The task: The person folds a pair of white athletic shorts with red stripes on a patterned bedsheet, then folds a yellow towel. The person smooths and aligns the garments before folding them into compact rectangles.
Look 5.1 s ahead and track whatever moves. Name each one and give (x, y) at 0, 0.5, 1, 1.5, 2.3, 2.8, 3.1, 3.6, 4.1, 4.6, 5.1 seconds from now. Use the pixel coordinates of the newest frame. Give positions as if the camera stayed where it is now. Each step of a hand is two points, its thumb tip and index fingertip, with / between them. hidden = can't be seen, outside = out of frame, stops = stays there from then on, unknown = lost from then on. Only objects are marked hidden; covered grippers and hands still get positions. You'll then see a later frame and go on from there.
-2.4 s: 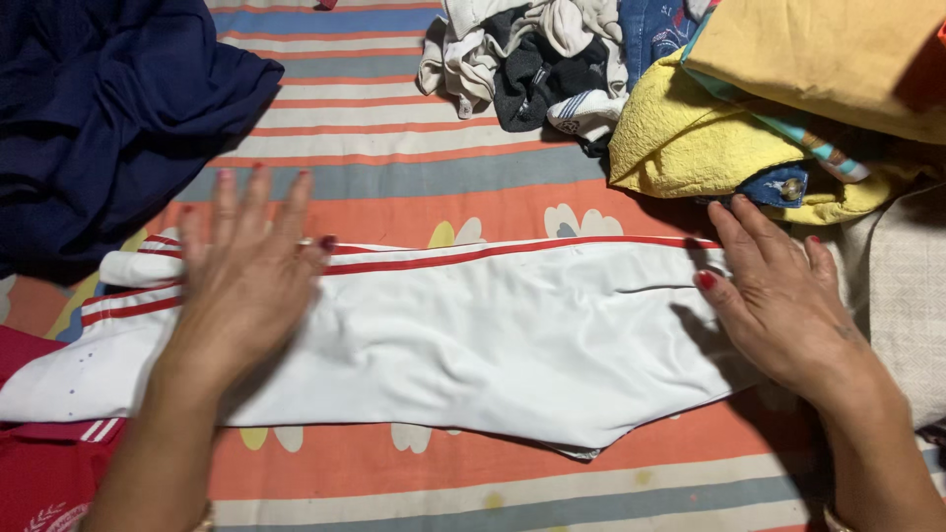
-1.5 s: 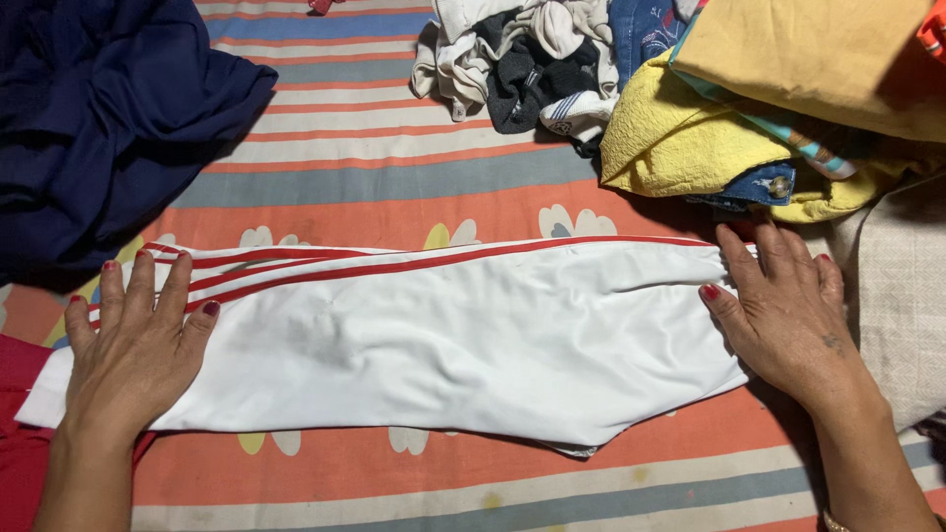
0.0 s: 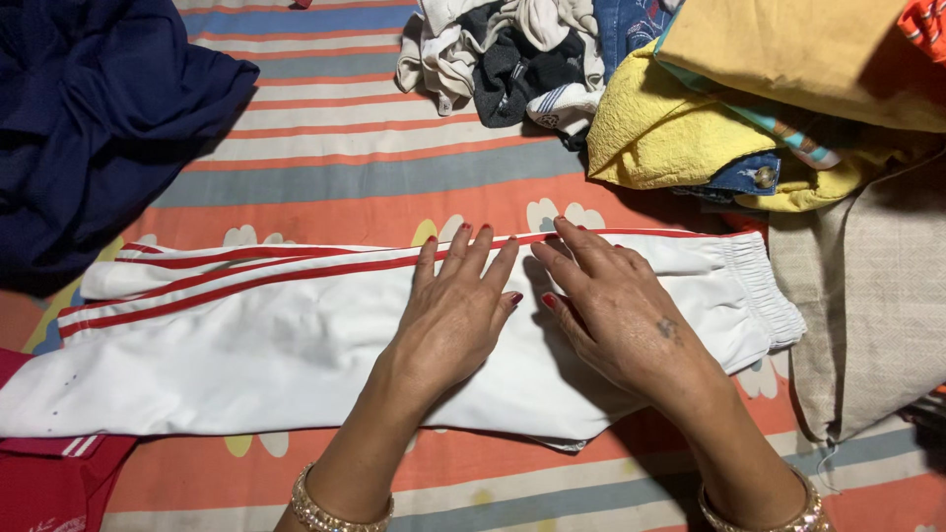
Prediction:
white track pants with red stripes: (436, 337) (436, 337) (409, 332) (423, 336) (428, 328) (441, 339) (459, 341) (453, 334) (453, 337) (448, 335) (461, 337)
left hand: (518, 293)/(512, 234) (698, 358)/(677, 266) (736, 375)/(706, 261) (699, 357)/(683, 260) (510, 299)/(485, 227) (349, 281)/(344, 265) (248, 296)/(242, 280) (174, 316)/(163, 279) (124, 259)/(149, 238) (103, 247)/(98, 228) (134, 282)/(105, 237)
right hand: (550, 298)/(543, 237) (751, 277)/(781, 240) (720, 291)/(766, 261) (689, 263)/(714, 217) (511, 296)/(523, 228) (410, 286)/(394, 255) (355, 277)/(375, 267) (353, 269)/(353, 255) (228, 280)/(235, 263) (166, 227)/(164, 221) (172, 189)/(188, 196)

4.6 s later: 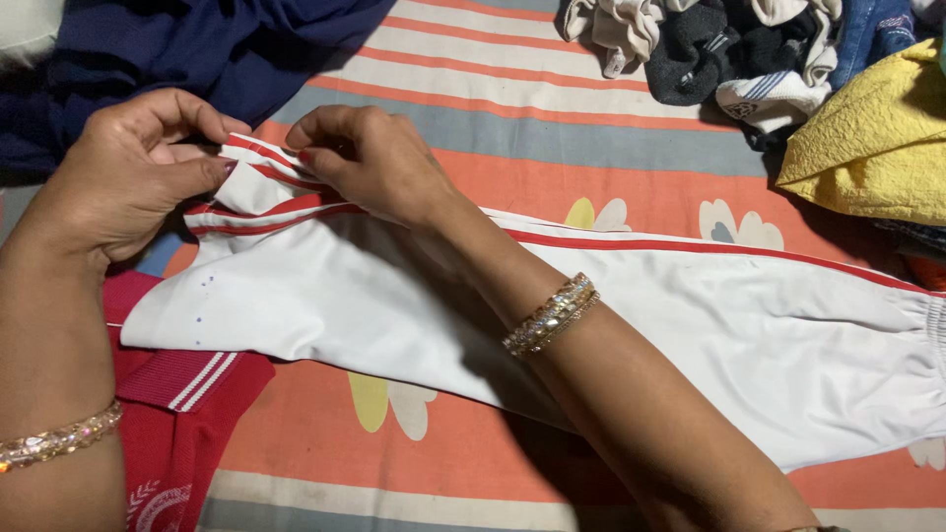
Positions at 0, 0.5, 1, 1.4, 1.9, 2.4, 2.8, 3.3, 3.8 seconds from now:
white track pants with red stripes: (573, 332) (578, 334) (572, 334) (564, 330) (562, 330) (551, 320) (550, 314) (580, 321) (580, 321)
left hand: (229, 163)/(227, 139) (257, 210)/(228, 151) (287, 262)/(281, 223) (264, 148)/(268, 140) (318, 162)/(301, 146) (384, 166)/(385, 154) (626, 328)/(637, 217) (668, 349)/(672, 251) (627, 342)/(608, 255)
right hand: (311, 156)/(304, 146) (306, 107)/(315, 117) (343, 193)/(344, 179) (423, 205)/(442, 193) (482, 247)/(500, 224) (566, 233)/(573, 227) (806, 290)/(851, 263) (742, 339)/(764, 266) (733, 346)/(795, 272)

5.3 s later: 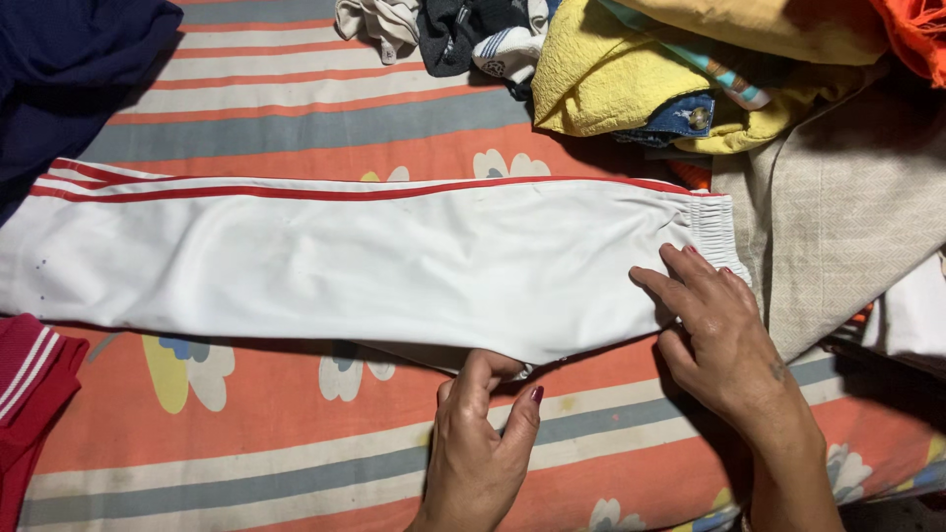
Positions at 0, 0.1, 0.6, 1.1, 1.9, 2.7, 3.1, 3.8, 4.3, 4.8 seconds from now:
white track pants with red stripes: (384, 269) (385, 270) (387, 273) (387, 273) (380, 272) (480, 282) (548, 289) (518, 274) (511, 274) (509, 274)
left hand: (538, 401)/(525, 377) (538, 404)/(527, 395) (616, 287)/(615, 218) (541, 272)/(512, 205) (432, 265)/(405, 196) (581, 343)/(575, 273) (370, 229)/(344, 170) (220, 168)/(201, 180) (231, 180)/(210, 185) (231, 168)/(235, 168)
right hand: (668, 328)/(640, 269) (669, 332)/(643, 271) (635, 282)/(653, 216) (643, 272)/(664, 218) (684, 249)/(747, 226) unknown

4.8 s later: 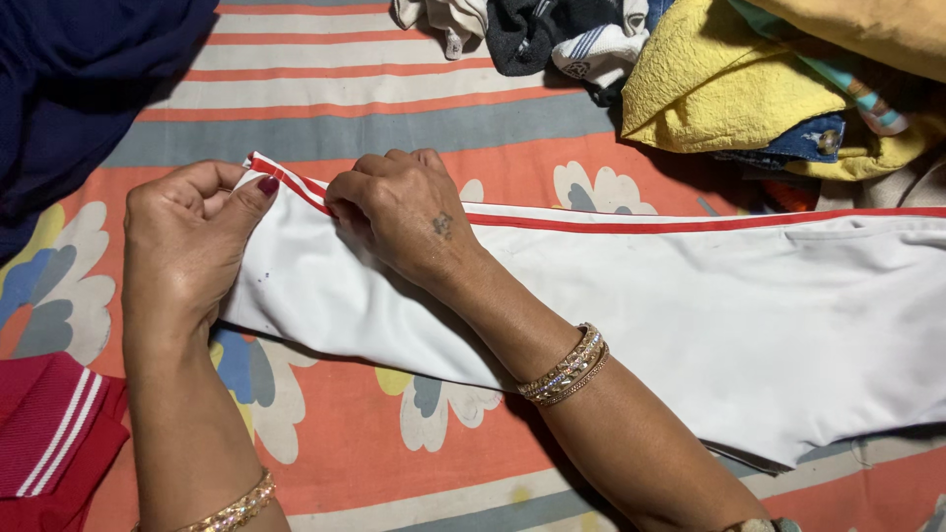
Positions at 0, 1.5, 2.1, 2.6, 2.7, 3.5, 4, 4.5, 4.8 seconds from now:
left hand: (273, 184)/(276, 182) (264, 206)/(275, 167) (230, 253)/(238, 242) (262, 248)/(252, 220) (266, 228)/(251, 189) (270, 214)/(227, 128) (236, 261)/(218, 196) (261, 298)/(247, 289) (258, 336)/(238, 330)
right hand: (343, 208)/(340, 204) (278, 203)/(288, 143) (309, 154)/(292, 138) (402, 86)/(382, 57) (425, 80)/(399, 48) (278, 196)/(294, 163) (269, 208)/(268, 186) (254, 195)/(268, 182) (262, 222)/(285, 178)

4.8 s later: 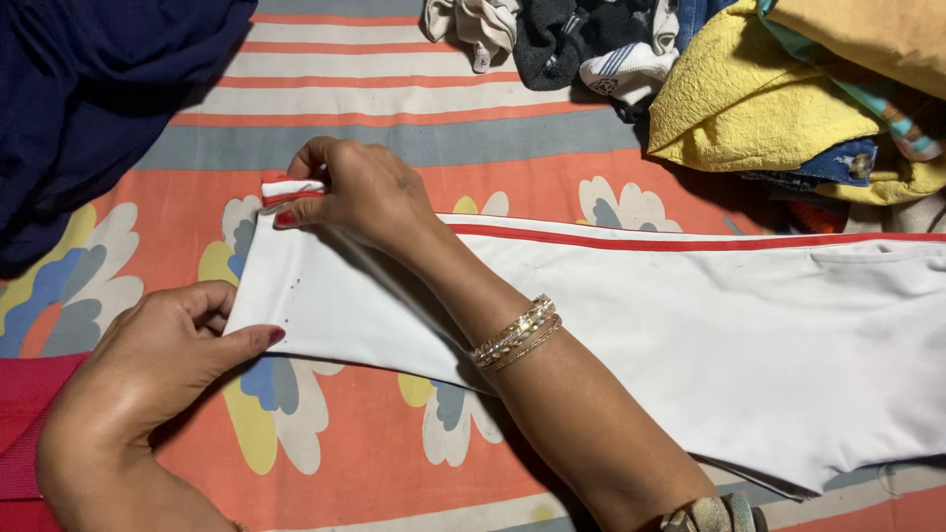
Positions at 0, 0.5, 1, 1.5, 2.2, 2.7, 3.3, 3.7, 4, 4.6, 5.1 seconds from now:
white track pants with red stripes: (612, 331) (605, 332) (611, 329) (622, 340) (620, 336) (627, 333) (741, 348) (717, 338) (701, 342) (734, 343) (746, 349)
left hand: (273, 335)/(254, 329) (331, 247)/(313, 227) (369, 311)/(299, 260) (337, 256)/(254, 247) (295, 262)/(275, 258) (300, 210)/(311, 182) (610, 286)/(631, 270) (532, 229)/(540, 176) (643, 355)/(613, 237) (507, 215)/(521, 189) (544, 228)/(548, 228)
right hand: (282, 224)/(305, 181) (353, 150)/(355, 140) (449, 212)/(467, 198) (535, 243)/(559, 226) (504, 324)/(541, 240) (610, 232)/(569, 202) (667, 282)/(645, 226) (709, 315)/(698, 227) (729, 368)/(756, 259) (740, 258)/(729, 239) (569, 398)/(567, 378)

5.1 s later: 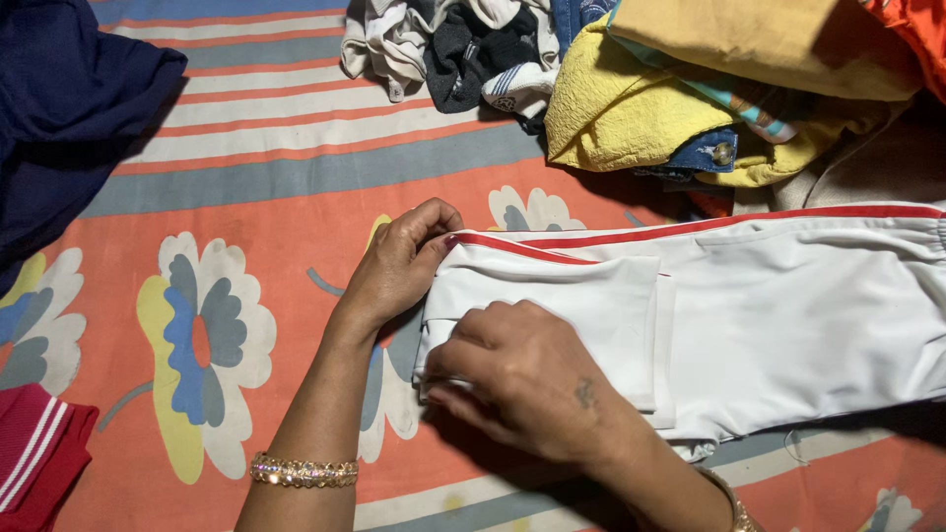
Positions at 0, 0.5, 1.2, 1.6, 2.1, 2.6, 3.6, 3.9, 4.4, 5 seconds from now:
white track pants with red stripes: (621, 328) (621, 325) (621, 335) (622, 335) (620, 335) (623, 341) (386, 320) (389, 322) (385, 323) (381, 327)
left hand: (455, 239)/(459, 238) (450, 239)/(459, 237) (466, 255)/(435, 279) (466, 258)/(429, 278) (475, 269)/(430, 300) (490, 284)/(470, 264) (424, 347)/(387, 314) (406, 342)/(393, 337) (318, 253)/(324, 241) (295, 282)/(290, 271)
right hand: (456, 381)/(455, 364) (440, 393)/(452, 389) (643, 265)/(679, 253) (617, 286)/(663, 283) (640, 286)/(686, 299) (629, 305)/(673, 286) (427, 280)/(432, 250) (431, 279)/(433, 247) (411, 273)/(436, 240) (398, 310)/(428, 236)

